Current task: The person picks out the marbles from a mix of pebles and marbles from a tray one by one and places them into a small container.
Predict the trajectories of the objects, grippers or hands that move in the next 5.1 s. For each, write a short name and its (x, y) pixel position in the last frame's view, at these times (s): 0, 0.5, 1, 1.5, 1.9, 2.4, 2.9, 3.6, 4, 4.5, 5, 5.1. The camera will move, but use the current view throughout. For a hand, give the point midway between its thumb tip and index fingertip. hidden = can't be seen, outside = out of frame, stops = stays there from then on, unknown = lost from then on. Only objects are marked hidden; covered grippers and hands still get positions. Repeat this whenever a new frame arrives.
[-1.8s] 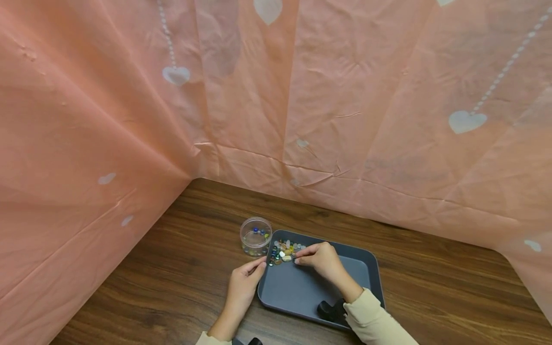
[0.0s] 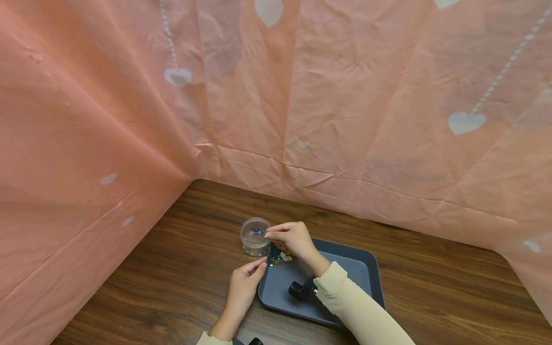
pale glass marble: (267, 235) (257, 228) hidden hidden hidden hidden hidden hidden hidden hidden hidden hidden
clear greenish glass marble: hidden hidden hidden hidden hidden (271, 264) (271, 266) (273, 258) (273, 237) (266, 229) (259, 231) hidden
right hand: (271, 232) (263, 228) (268, 228) (284, 245) (282, 254) (277, 258) (274, 266) (277, 256) (279, 237) (270, 227) (263, 230) (263, 230)

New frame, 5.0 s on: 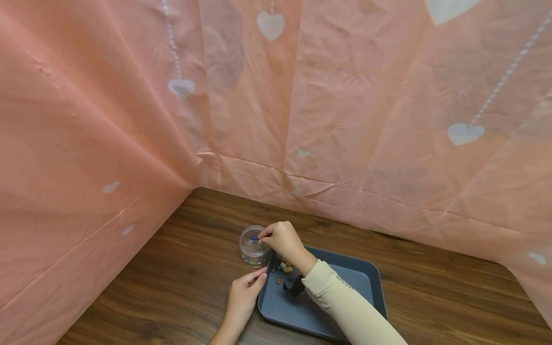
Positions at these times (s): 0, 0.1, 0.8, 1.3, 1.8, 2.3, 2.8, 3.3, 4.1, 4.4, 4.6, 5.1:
dark green glass marble: hidden hidden hidden hidden (273, 271) (272, 271) (271, 255) (263, 241) (256, 240) hidden hidden hidden
right hand: (264, 239) (264, 238) (287, 257) (280, 267) (277, 269) (276, 269) (277, 254) (270, 239) (261, 239) (263, 240) (267, 241) (295, 294)

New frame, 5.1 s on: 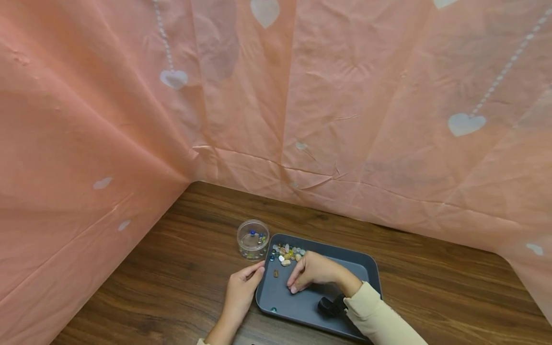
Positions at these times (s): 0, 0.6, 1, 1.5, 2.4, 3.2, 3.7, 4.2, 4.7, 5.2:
teal glass marble: (273, 310) (273, 310) (273, 310) (274, 308) (265, 232) (254, 234) hidden hidden hidden hidden
right hand: (293, 288) (290, 305) (284, 309) (280, 309) (271, 230) (260, 232) (265, 230) (285, 232) (280, 248) (277, 255)

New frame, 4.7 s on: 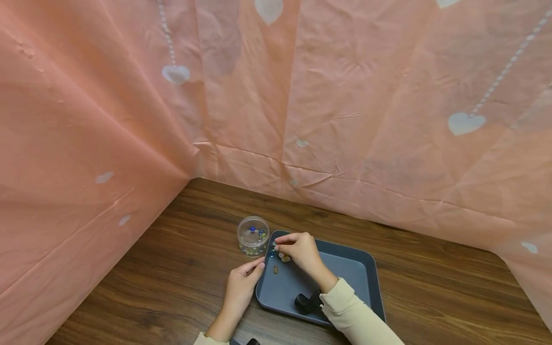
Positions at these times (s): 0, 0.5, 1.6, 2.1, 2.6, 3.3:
dark blue glass marble: (272, 255) (273, 254) (273, 243) (270, 234) (263, 230) hidden
right hand: (280, 245) (277, 252) (277, 241) (276, 232) (268, 228) (271, 228)

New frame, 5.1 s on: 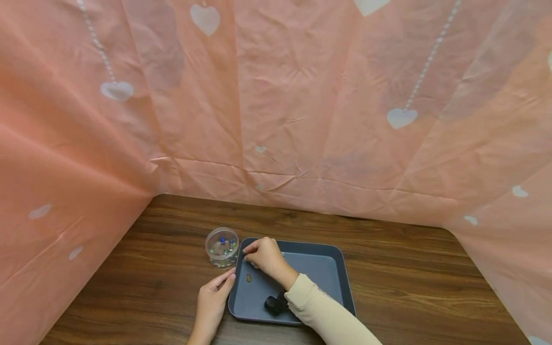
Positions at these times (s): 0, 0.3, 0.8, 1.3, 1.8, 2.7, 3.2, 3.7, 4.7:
dark glass marble: (245, 259) (244, 257) (244, 256) (245, 255) (262, 237) (228, 235) hidden hidden hidden
right hand: (249, 256) (248, 256) (249, 255) (250, 252) (269, 236) (232, 237) (232, 236) (235, 233) unknown

